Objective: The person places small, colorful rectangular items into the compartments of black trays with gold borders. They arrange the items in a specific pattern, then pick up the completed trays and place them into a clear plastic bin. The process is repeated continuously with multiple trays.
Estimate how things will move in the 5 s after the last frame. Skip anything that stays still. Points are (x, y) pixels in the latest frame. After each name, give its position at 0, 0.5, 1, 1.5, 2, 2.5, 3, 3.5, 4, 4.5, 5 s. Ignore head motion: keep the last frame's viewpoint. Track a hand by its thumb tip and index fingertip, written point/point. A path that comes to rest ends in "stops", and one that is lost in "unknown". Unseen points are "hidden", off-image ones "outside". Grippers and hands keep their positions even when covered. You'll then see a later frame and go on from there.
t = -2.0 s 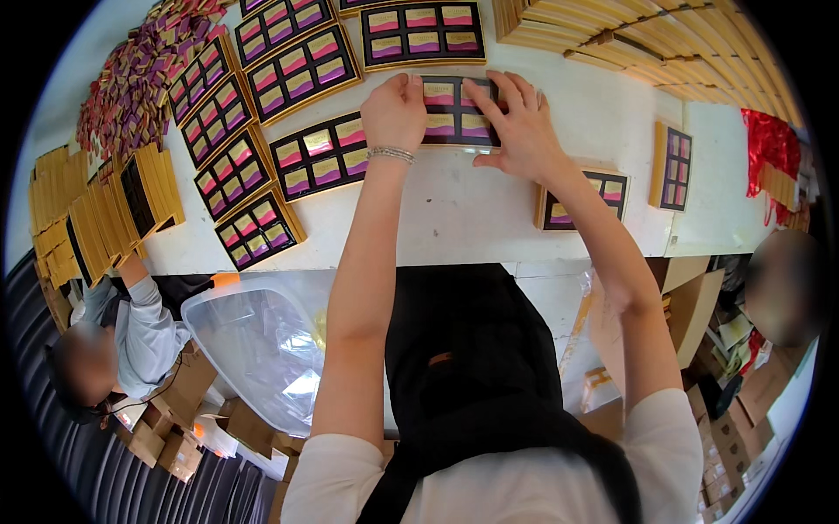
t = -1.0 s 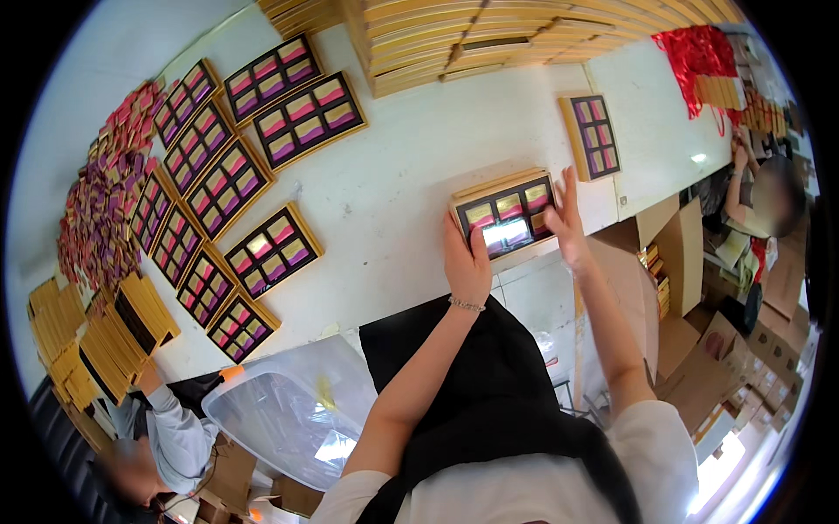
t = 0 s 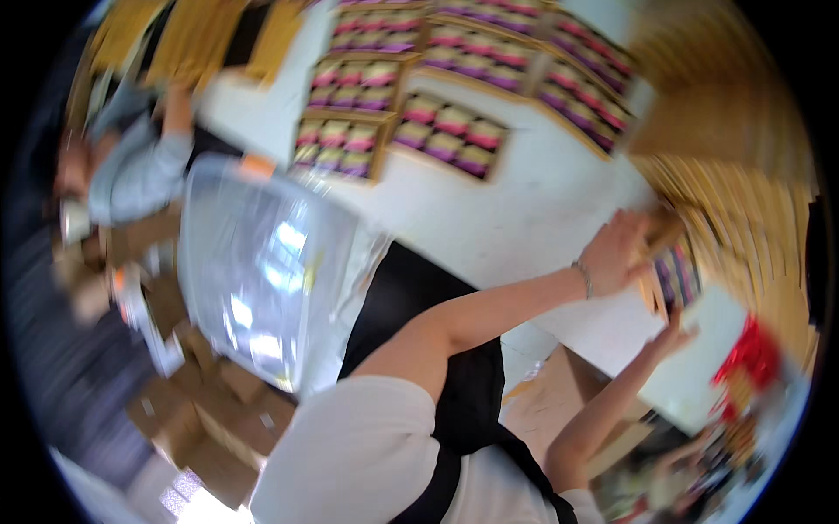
stack of filled gold trays: (654, 280) (659, 252) stops
bunch of clear plastic lids: hidden hidden hidden (305, 267) (286, 268) (179, 267) outside outside outside stops
clear plastic lid: hidden hidden hidden (325, 221) (295, 220) (255, 165) outside outside (482, 38) (483, 230) (465, 159)
left hand: (636, 263)/(636, 218) (301, 250)/(278, 219) (290, 263)/(268, 222) (297, 258)/(303, 235) (264, 277)/(265, 262) (182, 293)/(177, 278) outside outside outside/(456, 18) (473, 167)/(487, 120) (412, 101)/(412, 93)
right hand: (679, 305)/(688, 308) (337, 260)/(320, 234) (318, 200)/(302, 196) (321, 205)/(312, 207) (299, 217)/(291, 210) (270, 187)/(262, 159) outside outside (476, 128)/(504, 16) (538, 267)/(537, 203) (477, 206)/(500, 134)

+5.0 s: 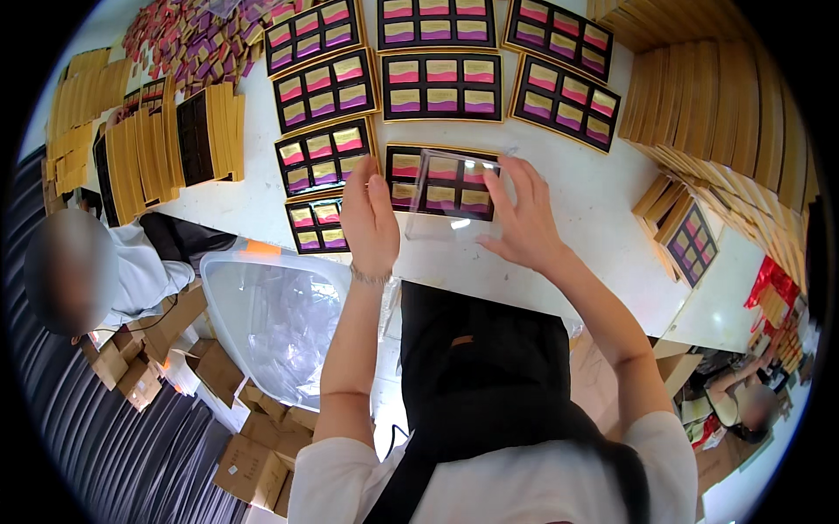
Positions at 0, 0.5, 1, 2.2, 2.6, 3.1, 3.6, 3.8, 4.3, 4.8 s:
black and gold filled tray: (443, 182) (461, 187) (484, 196) (642, 278) stops
black and gold filled tray: (566, 102) (566, 102) (566, 102) (566, 102) (559, 113) (543, 166) stops
clear plastic lid: (455, 196) (464, 188) (483, 197) (642, 278) stops
clear plastic lid: hidden hidden hidden outside outside outside (472, 257) (457, 248) (551, 182) (538, 168)
left hand: (385, 178)/(380, 161) (415, 155)/(402, 143) (436, 167)/(428, 147) outside outside outside (456, 215)/(457, 195) (425, 209)/(429, 195) (485, 169)/(485, 152) (496, 159)/(491, 146)
right hand: (482, 245)/(484, 176) (476, 234)/(472, 161) (485, 239)/(488, 170) (547, 151)/(604, 108) (561, 158)/(594, 89) (553, 215)/(583, 144) (494, 305)/(510, 232) (480, 298)/(504, 239) (562, 231)/(594, 168) (553, 219)/(560, 146)

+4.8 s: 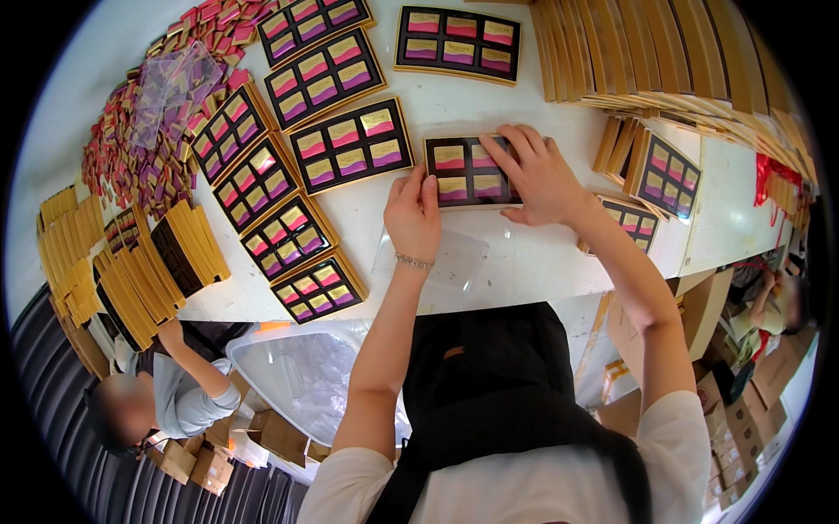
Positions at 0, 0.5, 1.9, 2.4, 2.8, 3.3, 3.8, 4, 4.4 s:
black and gold filled tray: (478, 170) (509, 188) (544, 242) (544, 242) (544, 242) (544, 242) (521, 243) hidden hidden
black and gold filled tray: (459, 43) (459, 43) (476, 167) (495, 159) (498, 157) (518, 178) (532, 216) (500, 117) (521, 43)
clear plastic lid: (478, 168) (509, 189) (544, 242) (544, 242) (544, 242) (544, 242) hidden hidden hidden
clear plastic lid: (439, 259) (439, 259) (494, 159) (495, 159) (498, 157) (519, 178) (532, 216) (500, 117) (521, 43)
left hand: (431, 179)/(423, 168) (462, 194)/(454, 178) (415, 200)/(407, 186) (440, 179)/(435, 166) (449, 178)/(438, 166) (469, 211)/(451, 195) (495, 221)/(469, 200) (483, 114)/(455, 96) (464, 82)/(457, 78)
right hand: (512, 212)/(488, 139) (501, 217)/(508, 144) (514, 219)/(518, 124) (516, 205)/(500, 128) (513, 206)/(500, 126) (535, 214)/(510, 150) (542, 228)/(575, 200) (512, 170)/(535, 151) (699, 196)/(696, 195)

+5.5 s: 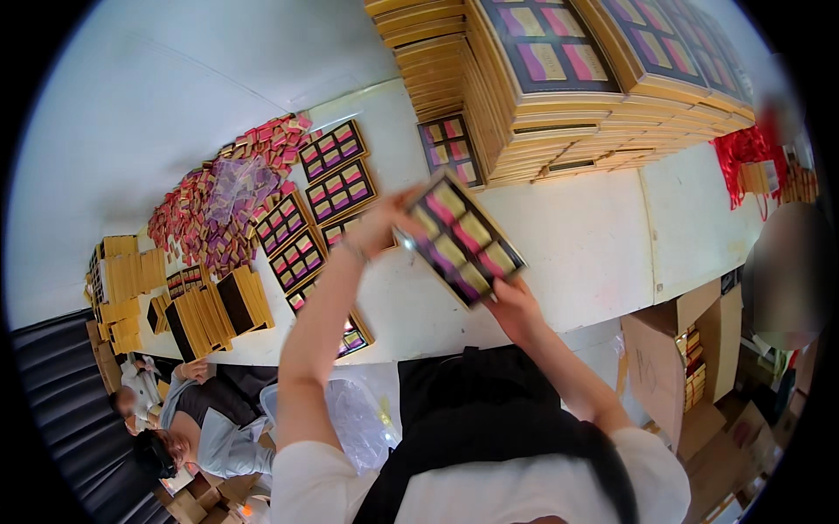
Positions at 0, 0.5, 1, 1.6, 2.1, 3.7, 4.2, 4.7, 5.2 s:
black and gold filled tray: (463, 238) (437, 133) (443, 136) (438, 129) stops
black and gold filled tray: (332, 149) (332, 149) (332, 149) (332, 149) (332, 149) (365, 142) (378, 131) (368, 126) (369, 125)
left hand: (430, 233)/(438, 190) (397, 136)/(434, 133) (409, 141)/(438, 136) (450, 143)/(429, 122) (348, 184)/(340, 176) (335, 144)/(340, 145) (344, 127)/(350, 128) (340, 124)/(341, 122) (335, 125)/(321, 120)
right hand: (502, 278)/(489, 253) (484, 201)/(475, 185) (476, 207)/(482, 178) (453, 192)/(449, 170) (402, 212)/(409, 200) (382, 166)/(378, 108) (380, 166)/(389, 109) (377, 159)/(385, 107) (371, 155)/(386, 110)

